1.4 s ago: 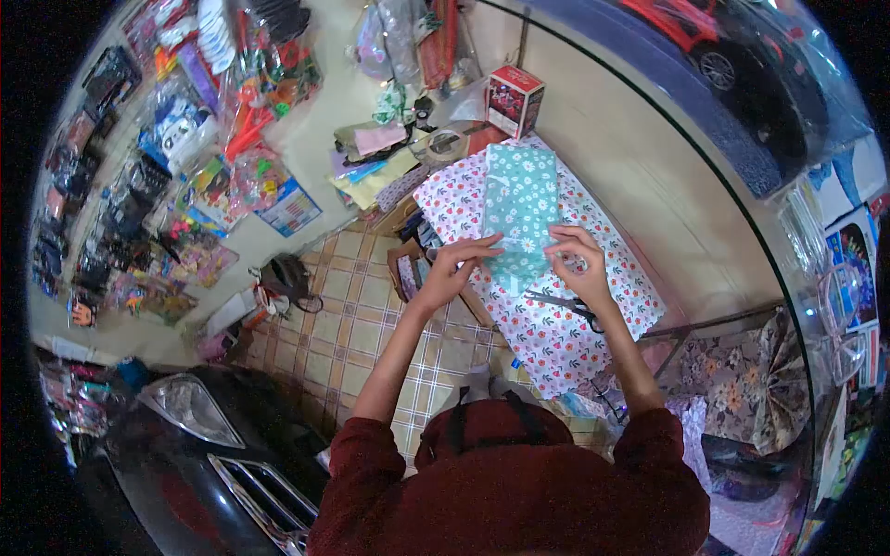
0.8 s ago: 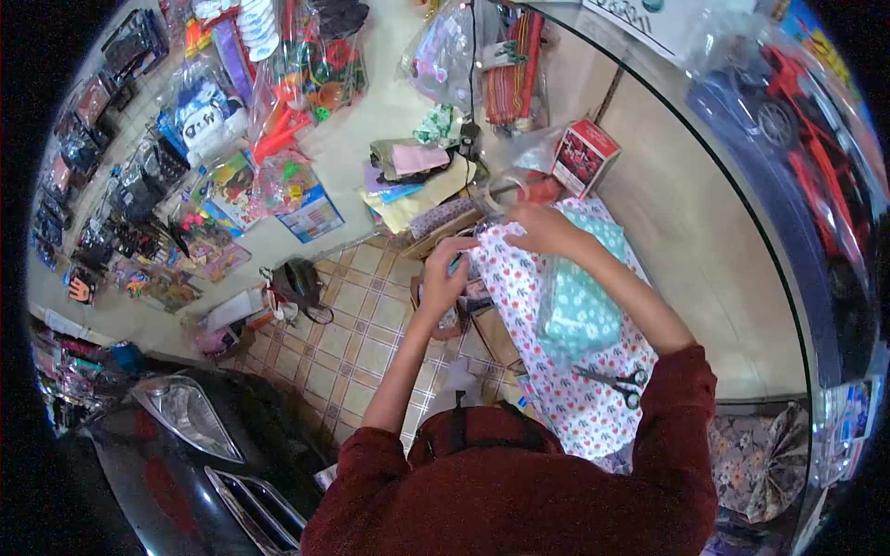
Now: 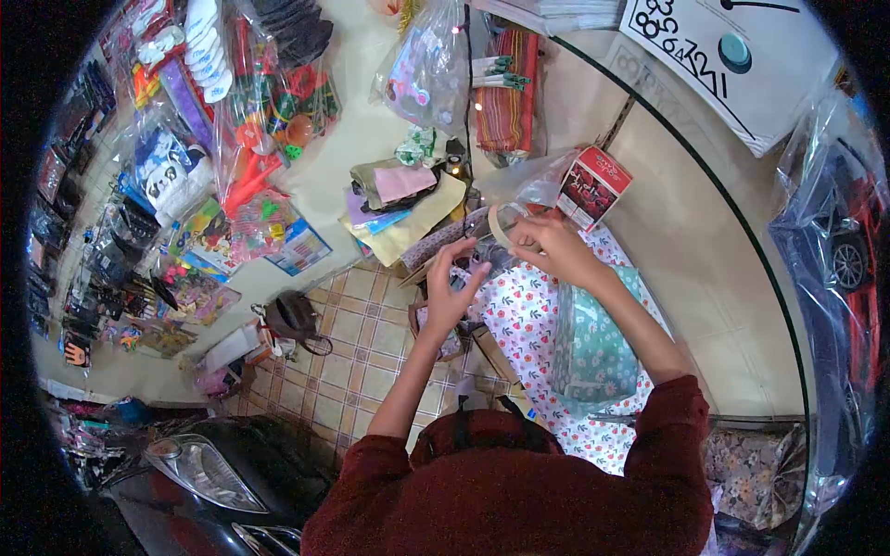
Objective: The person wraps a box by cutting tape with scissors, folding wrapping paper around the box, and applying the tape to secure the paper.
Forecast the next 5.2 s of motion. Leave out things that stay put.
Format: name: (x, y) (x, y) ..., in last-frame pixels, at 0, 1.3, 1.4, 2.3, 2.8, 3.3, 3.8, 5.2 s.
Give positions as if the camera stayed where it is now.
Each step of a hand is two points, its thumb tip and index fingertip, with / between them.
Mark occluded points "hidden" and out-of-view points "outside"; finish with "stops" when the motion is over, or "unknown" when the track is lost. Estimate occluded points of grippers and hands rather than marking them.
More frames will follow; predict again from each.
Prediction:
roll of clear tape: (506, 227) (625, 463) (627, 458) (647, 387) (643, 390) (636, 373) stops
black-handled scissors: (617, 418) (617, 418) (617, 418) (617, 418) (617, 418) (627, 417) (631, 451) (619, 441)
left hand: (485, 267)/(472, 243) (576, 469)/(579, 457) (567, 455)/(569, 443) (567, 426)/(571, 417) (554, 421)/(560, 409) (550, 430)/(568, 418) (559, 436)/(579, 427) (560, 441)/(582, 432)
right hand: (514, 253)/(520, 242) (636, 482)/(625, 482) (634, 477)/(628, 480) (645, 408)/(648, 402) (644, 424)/(643, 418) (645, 435)/(648, 419) (650, 476)/(649, 460) (621, 460)/(613, 456)

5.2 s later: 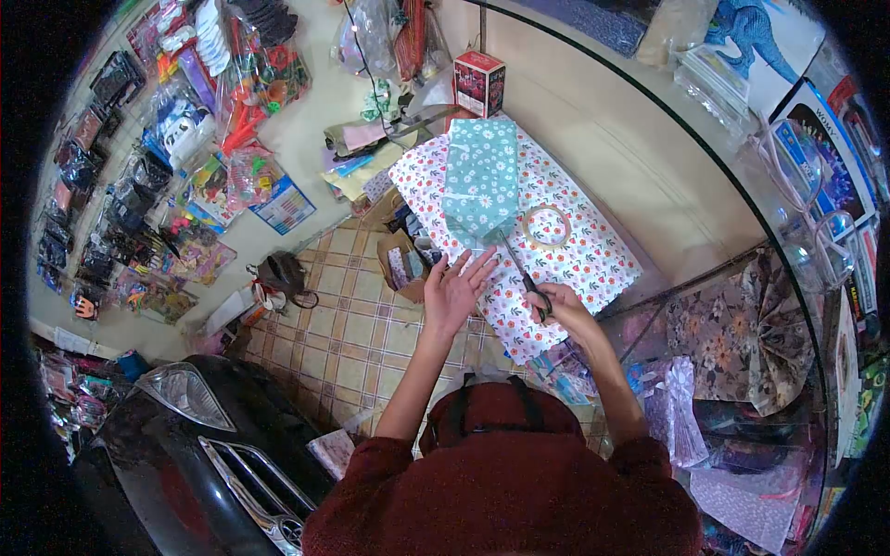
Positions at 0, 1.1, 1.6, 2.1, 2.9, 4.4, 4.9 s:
black-handled scissors: (527, 281) (545, 270) stops
strip of clear tape: (495, 247) (482, 273) (478, 256) (478, 240) (479, 231) (478, 223) (480, 222)
left hand: (444, 256)/(470, 253) (462, 266)/(465, 264) (457, 254)/(457, 251) (465, 238)/(457, 235) (469, 234)/(459, 233) (459, 228)/(434, 219) (448, 224)/(435, 211)
right hand: (528, 295)/(525, 299) (504, 279)/(499, 272) (494, 261)/(497, 261) (489, 242)/(497, 243) (489, 233)/(501, 237) (494, 224)/(512, 234) (506, 226)/(519, 223)

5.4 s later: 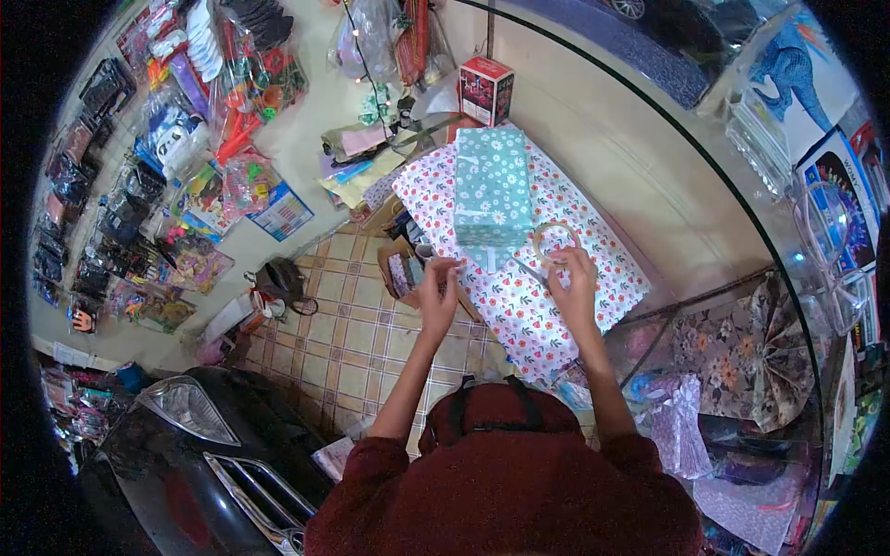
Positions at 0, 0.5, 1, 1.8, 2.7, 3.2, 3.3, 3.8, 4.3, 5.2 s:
left hand: (452, 269)/(451, 259) (520, 292)/(520, 277) (536, 306)/(542, 284) (547, 318)/(548, 297) (540, 312)/(544, 290) (534, 268)/(533, 258) (529, 266)/(529, 256) (529, 274)/(522, 252) (523, 270)/(516, 252) (517, 260)/(511, 244)
right hand: (550, 270)/(553, 256) (556, 270)/(554, 260) (550, 277)/(550, 267) (540, 281)/(541, 269) (560, 267)/(564, 261) (553, 253)/(558, 248) (557, 251)/(561, 244) (561, 247)/(565, 238) (541, 262)/(542, 245) (533, 253)/(538, 251)

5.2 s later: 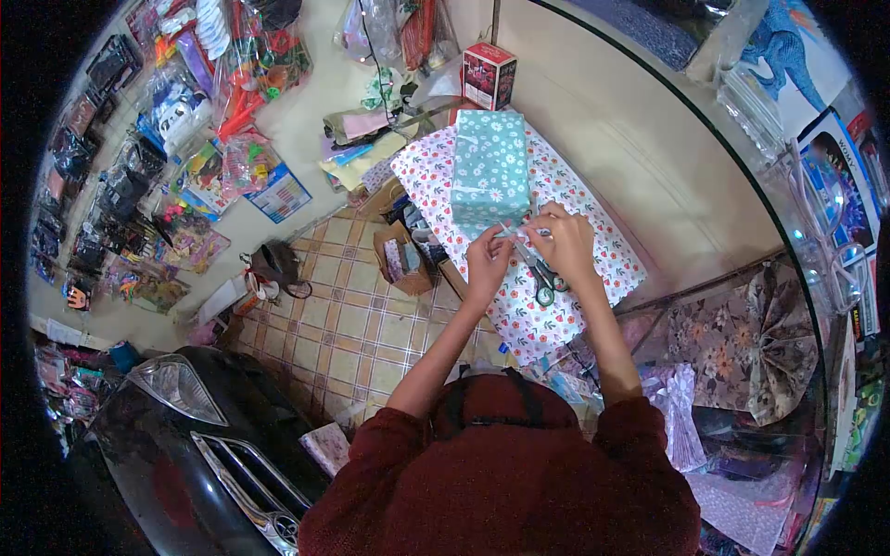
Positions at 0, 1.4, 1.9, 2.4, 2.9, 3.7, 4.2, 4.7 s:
roll of clear tape: (538, 222) (525, 252) (541, 269) (554, 264) (557, 235) stops
black-handled scissors: (540, 272) (540, 272) (540, 272) (540, 272) (540, 272) (551, 316) (526, 288) (532, 279)
left hand: (512, 239)/(507, 223) (470, 237)/(472, 236) (444, 243)/(451, 247) (430, 239)/(440, 243) (453, 257)/(470, 260) (439, 246)/(463, 247) (435, 246)/(462, 243) (429, 250)/(456, 249)
right hand: (529, 232)/(534, 230) (517, 251)/(510, 237) (535, 252)/(537, 258) (562, 250)/(556, 247) (550, 249)/(553, 239) (563, 325)/(556, 304) (523, 312)/(509, 304) (527, 291)/(518, 299)

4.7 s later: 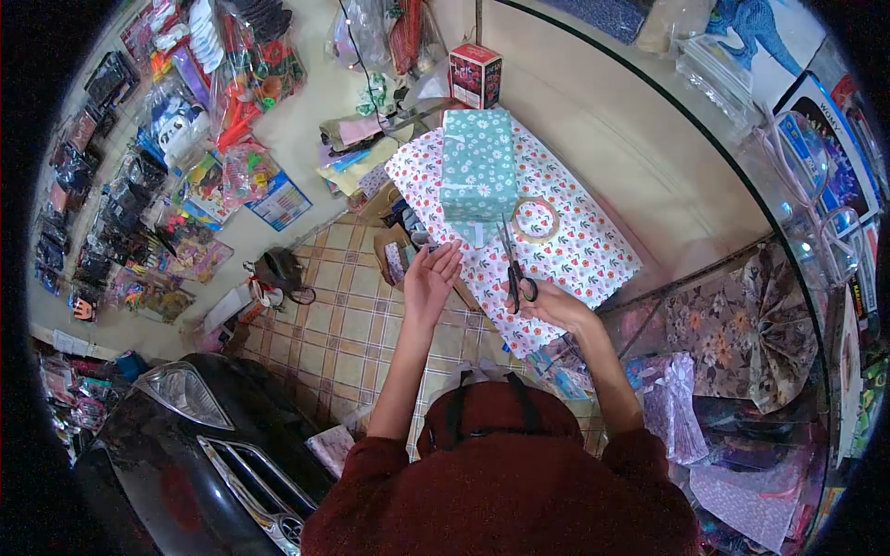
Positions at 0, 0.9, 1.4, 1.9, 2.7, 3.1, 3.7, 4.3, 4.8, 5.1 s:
box wrapped in teal floral paper: (478, 165) (478, 165) (478, 165) (478, 165) (478, 165) (478, 165) (479, 164) (485, 165) (435, 184) (460, 176)
black-handled scissors: (513, 268) (519, 275) (540, 273) (556, 238) stops
strip of clear tape: hidden (461, 239) (454, 253) (455, 273) (450, 259) (446, 244) (461, 232) hidden hidden hidden
left hand: (420, 248)/(447, 245) (409, 245)/(431, 241) (416, 249)/(429, 250) (434, 264)/(443, 269) (425, 262)/(424, 253) (436, 240)/(442, 240) (458, 229)/(460, 231) (434, 201)/(431, 200) (481, 237)/(483, 223) (491, 234)/(496, 221)
right hand: (518, 284)/(510, 293) (523, 286)/(508, 294) (538, 292)/(549, 273) (531, 275)/(536, 241) (469, 268)/(475, 264) (472, 264)/(448, 241) (471, 253)/(462, 215) (471, 241)/(499, 193) (498, 231)/(553, 193) (499, 234)/(541, 189)

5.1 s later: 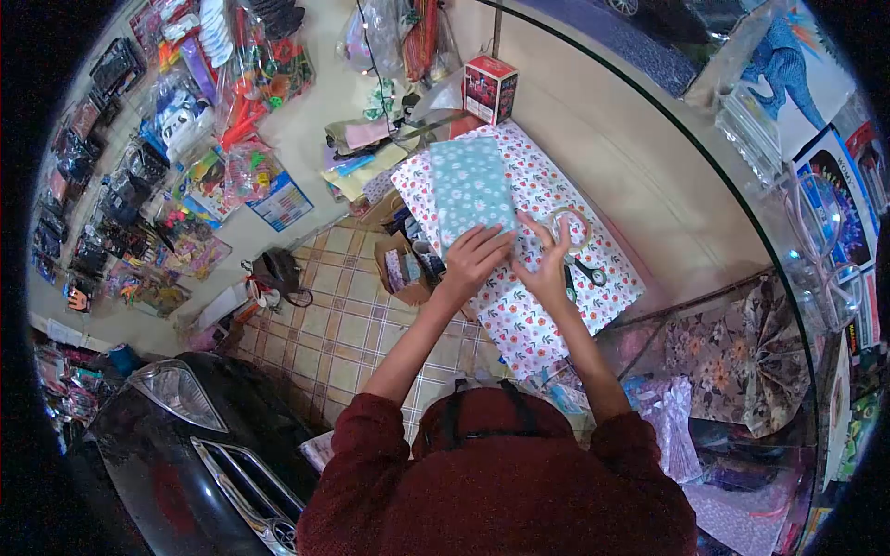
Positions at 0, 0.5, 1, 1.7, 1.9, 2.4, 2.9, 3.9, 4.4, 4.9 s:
box wrapped in teal floral paper: (473, 195) (494, 189) (493, 192) (493, 192) (493, 192) (493, 192) (493, 192) (495, 193) (495, 192) (489, 186)
strip of clear tape: hidden hidden (505, 256) (501, 272) (495, 265) (491, 259) (490, 255) (490, 260) (487, 258) (475, 249)
left hand: (502, 256)/(508, 243) (491, 281)/(478, 254) (517, 299)/(487, 237) (485, 281)/(492, 270) (476, 273)/(482, 261) (474, 262)/(464, 233) (472, 259)/(456, 242) (475, 264)/(477, 260) (474, 261)/(471, 258) (465, 250)/(459, 248)
right hand: (509, 256)/(554, 214) (518, 253)/(545, 206) (527, 272)/(521, 258) (513, 282)/(513, 276) (510, 272)/(508, 233) (505, 263)/(518, 258) (506, 260)/(524, 257) (502, 262)/(508, 262) (495, 261)/(503, 260) (483, 254)/(491, 253)

